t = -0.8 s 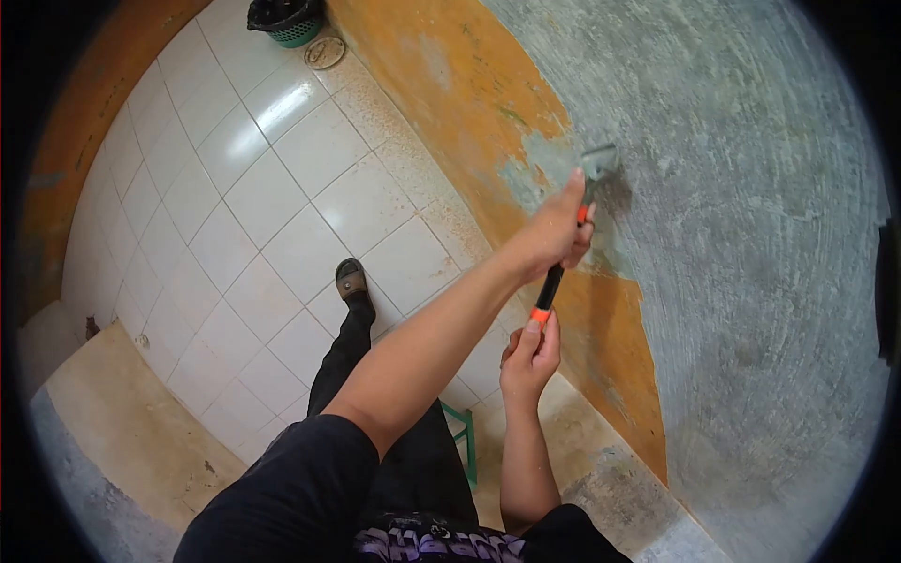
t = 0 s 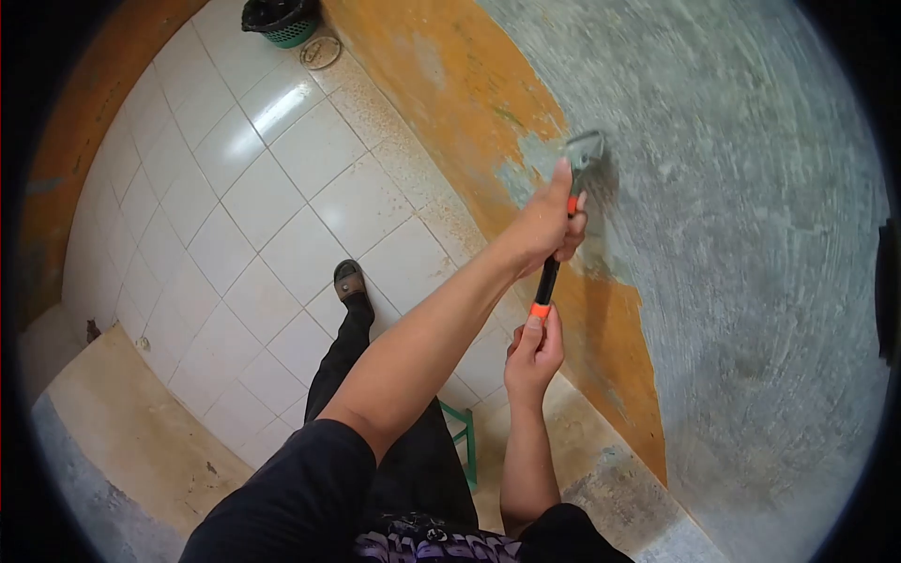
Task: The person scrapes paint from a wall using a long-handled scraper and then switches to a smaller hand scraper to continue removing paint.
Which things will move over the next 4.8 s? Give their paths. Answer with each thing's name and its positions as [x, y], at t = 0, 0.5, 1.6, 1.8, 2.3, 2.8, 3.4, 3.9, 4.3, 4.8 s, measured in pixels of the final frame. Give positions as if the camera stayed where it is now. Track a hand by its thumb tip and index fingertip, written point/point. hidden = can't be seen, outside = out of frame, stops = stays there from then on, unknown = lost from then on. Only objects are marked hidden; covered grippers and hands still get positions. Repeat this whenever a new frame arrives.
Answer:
long-handled scraper with black and orange grip: [565, 228] [578, 268] [583, 272] [582, 271] [545, 195] [573, 258] [556, 209] [555, 204] [554, 202] [561, 222]
left hand: [562, 153]/[579, 205] [588, 205]/[595, 255] [592, 202]/[599, 254] [592, 204]/[598, 256] [540, 123]/[559, 175] [582, 185]/[592, 238] [555, 131]/[575, 185] [555, 122]/[573, 180] [556, 122]/[573, 181] [575, 154]/[583, 193]
right hand: [535, 314]/[538, 297] [534, 350]/[536, 333] [541, 352]/[545, 336] [539, 352]/[546, 336] [512, 288]/[520, 275] [535, 342]/[542, 327] [521, 309]/[531, 293] [521, 304]/[530, 289] [512, 305]/[524, 290] [524, 319]/[532, 304]

